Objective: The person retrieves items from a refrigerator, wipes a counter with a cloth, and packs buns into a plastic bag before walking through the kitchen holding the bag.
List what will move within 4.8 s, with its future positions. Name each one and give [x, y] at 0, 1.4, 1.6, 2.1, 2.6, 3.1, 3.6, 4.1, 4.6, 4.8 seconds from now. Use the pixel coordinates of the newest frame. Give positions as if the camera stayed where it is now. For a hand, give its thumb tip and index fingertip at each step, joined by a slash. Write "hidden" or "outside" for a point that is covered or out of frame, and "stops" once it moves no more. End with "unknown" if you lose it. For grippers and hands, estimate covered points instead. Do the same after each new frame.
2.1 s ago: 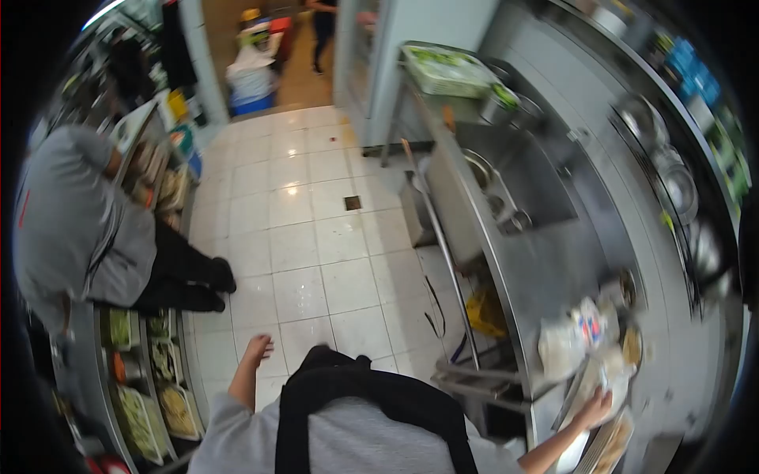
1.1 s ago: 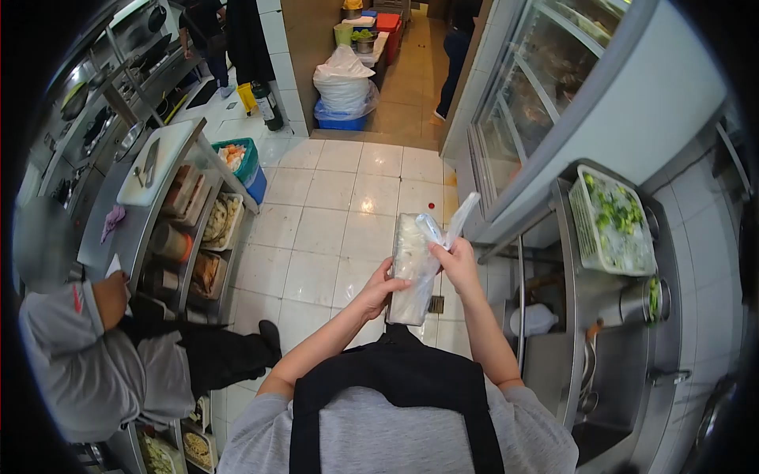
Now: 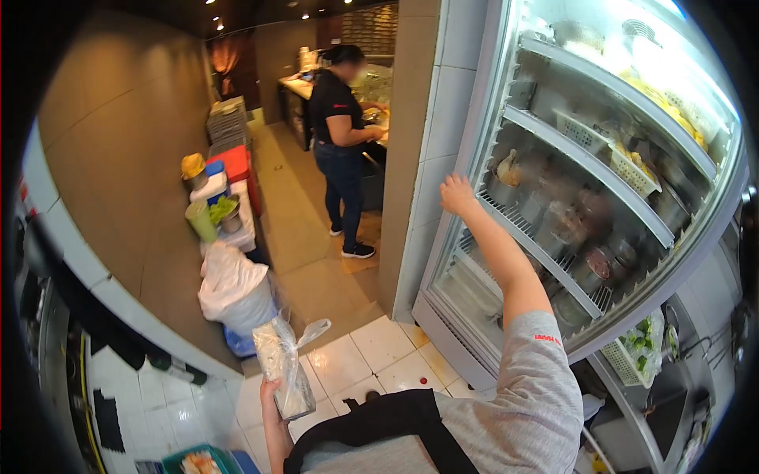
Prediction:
rectangular food tray in a knotted clear plastic bag: [283, 369] [338, 216] [357, 208] [394, 159] [412, 139] [419, 131] [450, 119] [467, 74] [430, 105] [425, 125]
glass refrigerator door: [581, 184] [514, 214] [580, 320] [617, 251] [633, 203] stops
nested steel bowls with fried food: hidden hidden hidden hidden [573, 35] [575, 30] [586, 35] [590, 41] [598, 40] [574, 38]
left hand: [276, 380]/[276, 365] [324, 213]/[341, 216] [339, 204]/[359, 208] [371, 148]/[398, 163] [381, 128]/[411, 137] [392, 120]/[416, 132] [425, 100]/[456, 119] [449, 52]/[478, 60] [408, 91]/[426, 100] [396, 109]/[419, 113]
right hand: [443, 206]/[447, 191] [279, 266]/[384, 269] [345, 427]/outside [527, 188]/[585, 158] [577, 36]/[570, 13] [585, 38]/[589, 9] [585, 47]/[594, 23] [600, 49]/[608, 25] [593, 29]/outside [581, 34]/[593, 12]

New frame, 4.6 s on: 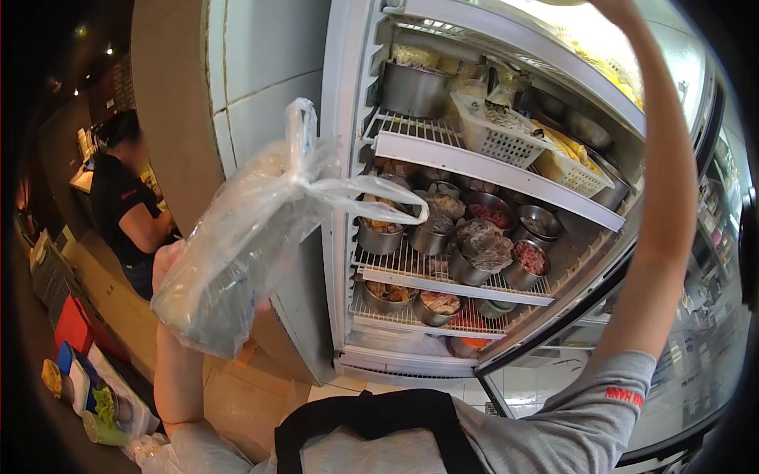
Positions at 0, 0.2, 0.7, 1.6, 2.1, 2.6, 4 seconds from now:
rectangular food tray in a knotted clear plastic bag: [243, 246] [249, 272] [243, 292] [263, 295] [250, 317] [277, 306] [269, 289]
nested steel bowls with fried food: [563, 2] [568, 7] [422, 71] [420, 82] [468, 93] [432, 128] [419, 96]
left hand: [180, 248]/[225, 232] [181, 272]/[224, 252] [178, 287]/[242, 270] [209, 290]/[280, 270] [192, 315]/[250, 306] [210, 307]/[268, 298] [214, 288]/[272, 266]
right hand: outside [594, 9]/outside [454, 109]/[466, 69] [442, 107]/[452, 85] [504, 117]/[522, 86] [465, 120]/[476, 93] [427, 121]/[435, 108]

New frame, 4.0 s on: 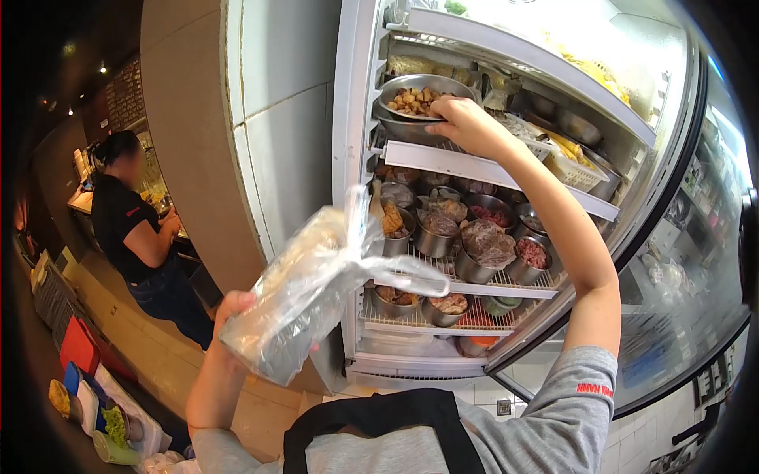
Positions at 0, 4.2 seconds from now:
left hand: [243, 295]/[296, 272] outside
right hand: [431, 129]/[437, 117] [659, 185]/[662, 173]

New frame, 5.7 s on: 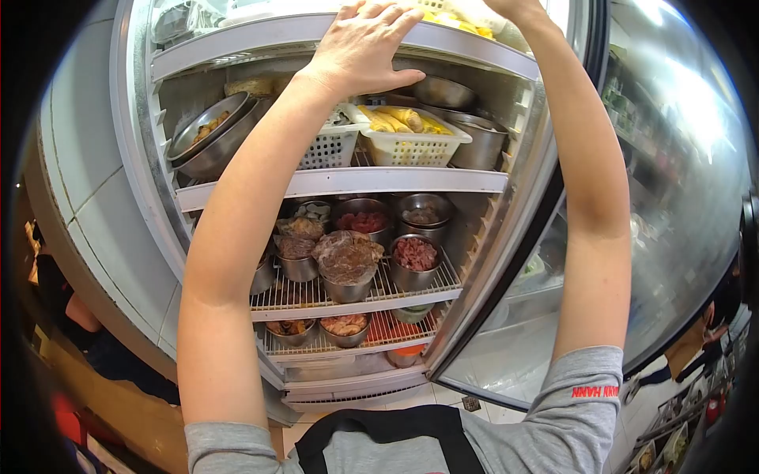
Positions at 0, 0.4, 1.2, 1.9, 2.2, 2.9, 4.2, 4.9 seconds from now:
glass refrigerator door: [646, 225] [646, 225] [602, 306] [641, 286] [639, 294] [459, 425] [485, 330] [485, 330]
left hand: [417, 69]/[417, 6] [405, 59]/[420, 7] [453, 449]/[460, 426] [611, 429]/[617, 418] [591, 428]/[597, 421] outside [650, 307]/[646, 304] [636, 236]/[636, 233]
right hand: outside [671, 255]/[687, 251] [673, 327]/[681, 332] [665, 342]/[668, 336] [668, 364]/[674, 346] [659, 438]/[655, 434] [639, 398]/[639, 401] [652, 347]/[652, 350]

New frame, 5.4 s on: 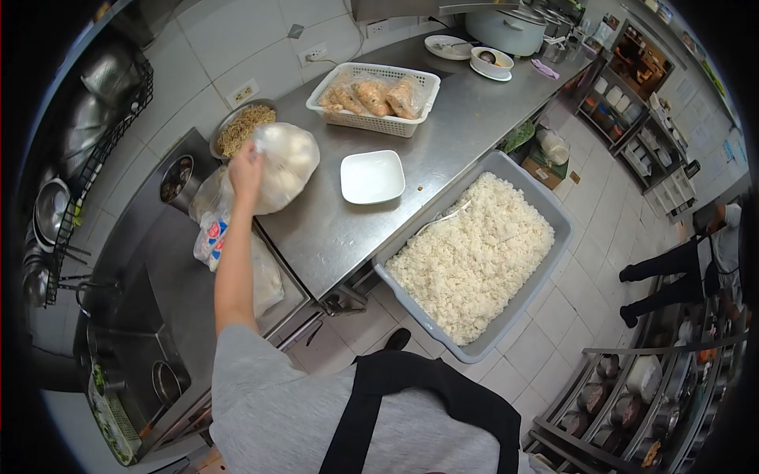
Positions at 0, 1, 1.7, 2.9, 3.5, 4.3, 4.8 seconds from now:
clear plastic bag of white buns: [280, 166] [499, 262] [657, 198] [620, 123] [619, 101] [613, 89] [610, 78]
pink wiping cloth: hidden hidden hidden [662, 122] [662, 122] [646, 111] [585, 54]
left hand: [261, 153]/[254, 148] [528, 220]/[524, 200] [660, 181]/[659, 179] [621, 115]/[621, 115] [619, 92]/[620, 92] [614, 84]/[615, 84] [615, 78]/[616, 78]
right hand: [492, 413]/[493, 416] [593, 401]/[593, 403] [626, 358]/[623, 363] [639, 176]/[638, 178] [659, 147]/[660, 149] [648, 107]/[647, 108] [585, 54]/[582, 49]

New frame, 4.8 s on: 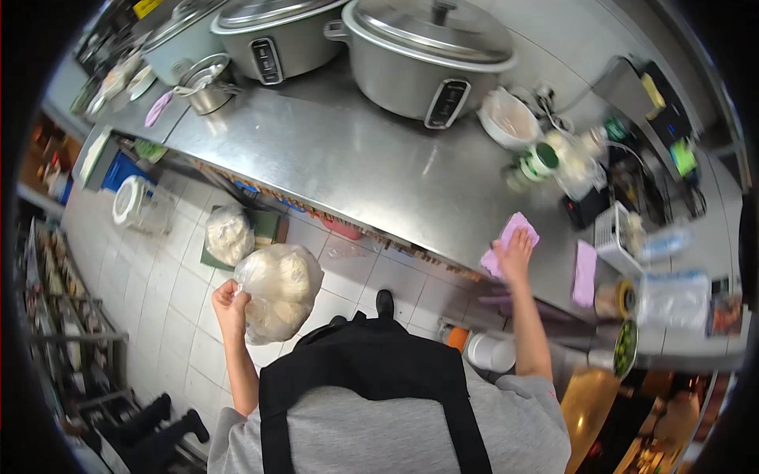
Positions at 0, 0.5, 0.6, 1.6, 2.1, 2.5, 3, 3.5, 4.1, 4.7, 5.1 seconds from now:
clear plastic bag of white buns: [279, 292] [256, 352] [254, 357] [194, 307] [206, 292] [234, 258] [368, 136] [380, 144] [337, 131] [308, 120] [320, 115]
pink wiping cloth: [510, 244] [363, 171] [407, 161] [183, 132] [193, 147] [494, 193] [569, 322] [565, 247] [557, 245] stops
left hand: [245, 295]/[242, 299] [228, 372]/[228, 377] [229, 375]/[229, 380] [186, 330]/[185, 332] [192, 313]/[190, 315] [171, 252]/[168, 243] [333, 102]/[323, 107] [370, 182]/[362, 179] [323, 160]/[330, 145] [319, 148]/[322, 138] [326, 149]/[329, 142]
right hand: [502, 240]/[522, 225] [372, 173]/[358, 158] [409, 161]/[408, 150] [185, 125]/[182, 116] [201, 164]/[189, 155] [489, 193]/[494, 181] [575, 324]/[580, 312] [541, 250]/[562, 240] [372, 156]/[391, 144] [330, 144]/[330, 152] [350, 157]/[349, 167]

